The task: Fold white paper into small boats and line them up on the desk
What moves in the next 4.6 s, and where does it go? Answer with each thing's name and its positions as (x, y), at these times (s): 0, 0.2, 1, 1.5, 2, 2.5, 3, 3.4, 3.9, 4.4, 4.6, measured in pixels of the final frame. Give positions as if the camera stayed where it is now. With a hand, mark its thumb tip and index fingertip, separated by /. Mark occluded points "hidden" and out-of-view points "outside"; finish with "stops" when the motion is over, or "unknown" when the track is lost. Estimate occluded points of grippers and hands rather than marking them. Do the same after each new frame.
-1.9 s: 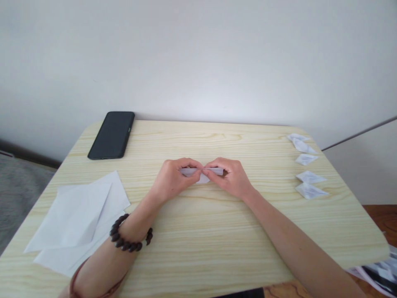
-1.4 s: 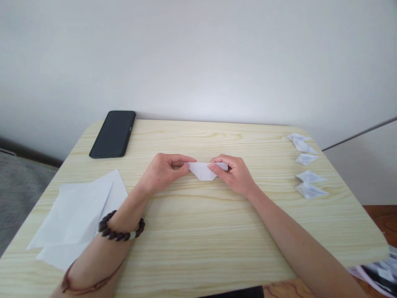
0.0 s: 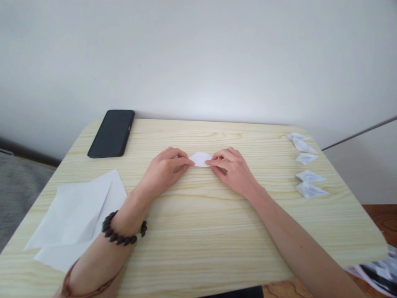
left hand: (189, 164)/(195, 166) (190, 164)/(195, 162) (189, 161)/(193, 162) (185, 160)/(187, 164) (195, 165)/(195, 163) (192, 160)/(194, 157) (191, 159)/(194, 157) (191, 160)/(194, 158) (190, 167)/(187, 168) stops
right hand: (212, 165)/(205, 166) (210, 167)/(205, 165) (214, 160)/(211, 162) (216, 161)/(205, 160) (215, 161)/(204, 157) stops

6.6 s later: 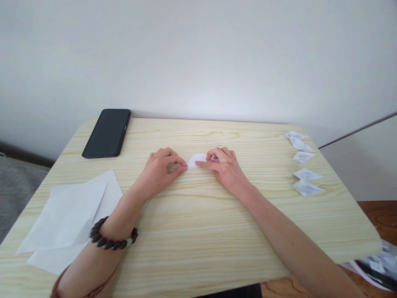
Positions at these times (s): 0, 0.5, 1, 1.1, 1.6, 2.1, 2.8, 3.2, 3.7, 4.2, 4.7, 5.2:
left hand: (185, 166)/(186, 168) (183, 166)/(185, 167) (181, 166)/(184, 166) (182, 166)/(184, 166) (182, 167)/(184, 167) (184, 165)/(184, 167) (184, 161)/(192, 160) (187, 164)/(193, 161) (188, 165)/(192, 161) (188, 165)/(191, 163) (191, 163)/(194, 161) (195, 163)/(193, 162)
right hand: (210, 163)/(195, 166) (212, 163)/(197, 167) (211, 163)/(196, 167) (211, 163)/(196, 167) (210, 164)/(196, 167) (210, 163)/(195, 166) (212, 160)/(208, 161) (213, 161)/(206, 162) (210, 164)/(203, 160) (209, 164)/(202, 161) stops

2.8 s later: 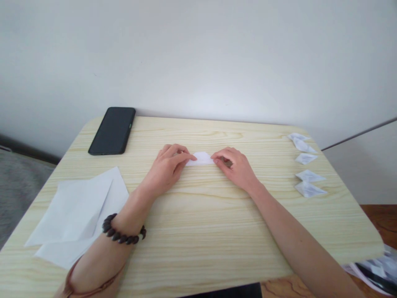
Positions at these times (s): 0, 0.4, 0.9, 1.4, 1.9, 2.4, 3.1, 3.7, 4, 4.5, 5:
left hand: (188, 160)/(196, 159) (191, 163)/(197, 160) (192, 164)/(196, 160) (192, 164)/(194, 162) (195, 162)/(197, 160) (199, 161)/(197, 161) (201, 163)/(187, 166) (196, 163)/(191, 167) (194, 162)/(180, 168) (194, 165)/(193, 150) (188, 160)/(194, 156)
right hand: (216, 159)/(211, 160) (216, 160)/(209, 161) (214, 163)/(207, 159) (212, 163)/(205, 160) (209, 164)/(204, 159) (211, 161)/(203, 159) (209, 161)/(206, 163) (214, 157)/(213, 160) (215, 157)/(213, 159) (213, 158)/(212, 159) (213, 160)/(210, 156)

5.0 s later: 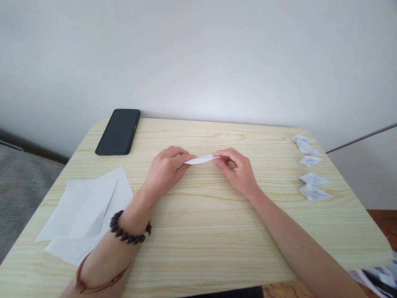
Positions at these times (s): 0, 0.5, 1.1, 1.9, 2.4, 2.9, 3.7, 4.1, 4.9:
left hand: (191, 161)/(197, 158) (202, 167)/(202, 166) (196, 159)/(198, 159) (194, 161)/(201, 162) (200, 165)/(208, 161) (201, 166)/(206, 164) (191, 155)/(190, 150) (192, 156)/(193, 156) (198, 163)/(204, 161)
right hand: (216, 161)/(212, 158) (211, 165)/(207, 165) (213, 164)/(213, 163) (213, 166)/(210, 165) (216, 163)/(214, 160) (212, 166)/(206, 161) (221, 155)/(219, 156) (219, 157)/(217, 158) (213, 164)/(209, 164)

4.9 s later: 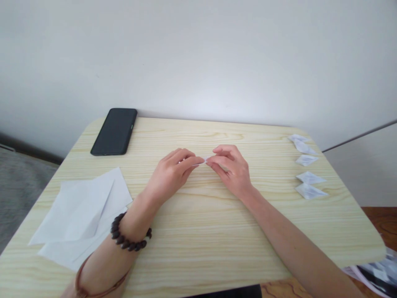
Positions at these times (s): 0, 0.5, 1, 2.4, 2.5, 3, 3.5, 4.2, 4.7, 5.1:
partly folded white paper boat: (202, 161) (203, 161) (204, 160) (198, 161) (199, 160) (202, 154) (194, 167) (191, 178) (187, 182) (188, 179)
left hand: (196, 163)/(202, 161) (189, 163)/(203, 160) (189, 163)/(206, 162) (198, 167)/(195, 163) (199, 169)/(192, 167) (196, 163)/(198, 164) (201, 168)/(199, 169) (205, 170)/(201, 175) stops
right hand: (211, 164)/(207, 164) (211, 164)/(210, 158) (209, 165)/(212, 156) (214, 161)/(220, 155) (216, 159)/(222, 154) (219, 157)/(226, 151) (211, 167)/(215, 161) (208, 171)/(211, 164) (208, 175)/(205, 176) (208, 172)/(208, 174)

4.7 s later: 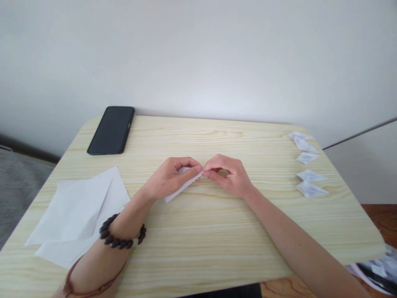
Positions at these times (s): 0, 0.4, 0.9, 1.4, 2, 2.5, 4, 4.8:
partly folded white paper boat: (185, 180) (186, 178) (188, 174) (188, 174) (200, 159) (203, 163) (207, 162) (212, 159)
left hand: (204, 169)/(202, 176) (204, 169)/(201, 176) (204, 173)/(204, 177) (205, 173)/(204, 178) (199, 166)/(198, 164) (198, 163)/(190, 159) (193, 160)/(193, 161) (193, 158)/(191, 152)
right hand: (207, 174)/(204, 174) (207, 171)/(207, 173) (208, 175)/(209, 182) (207, 175)/(210, 181) (210, 161)/(213, 150) (209, 167)/(208, 164) (210, 164)/(205, 165) (208, 163)/(208, 160)

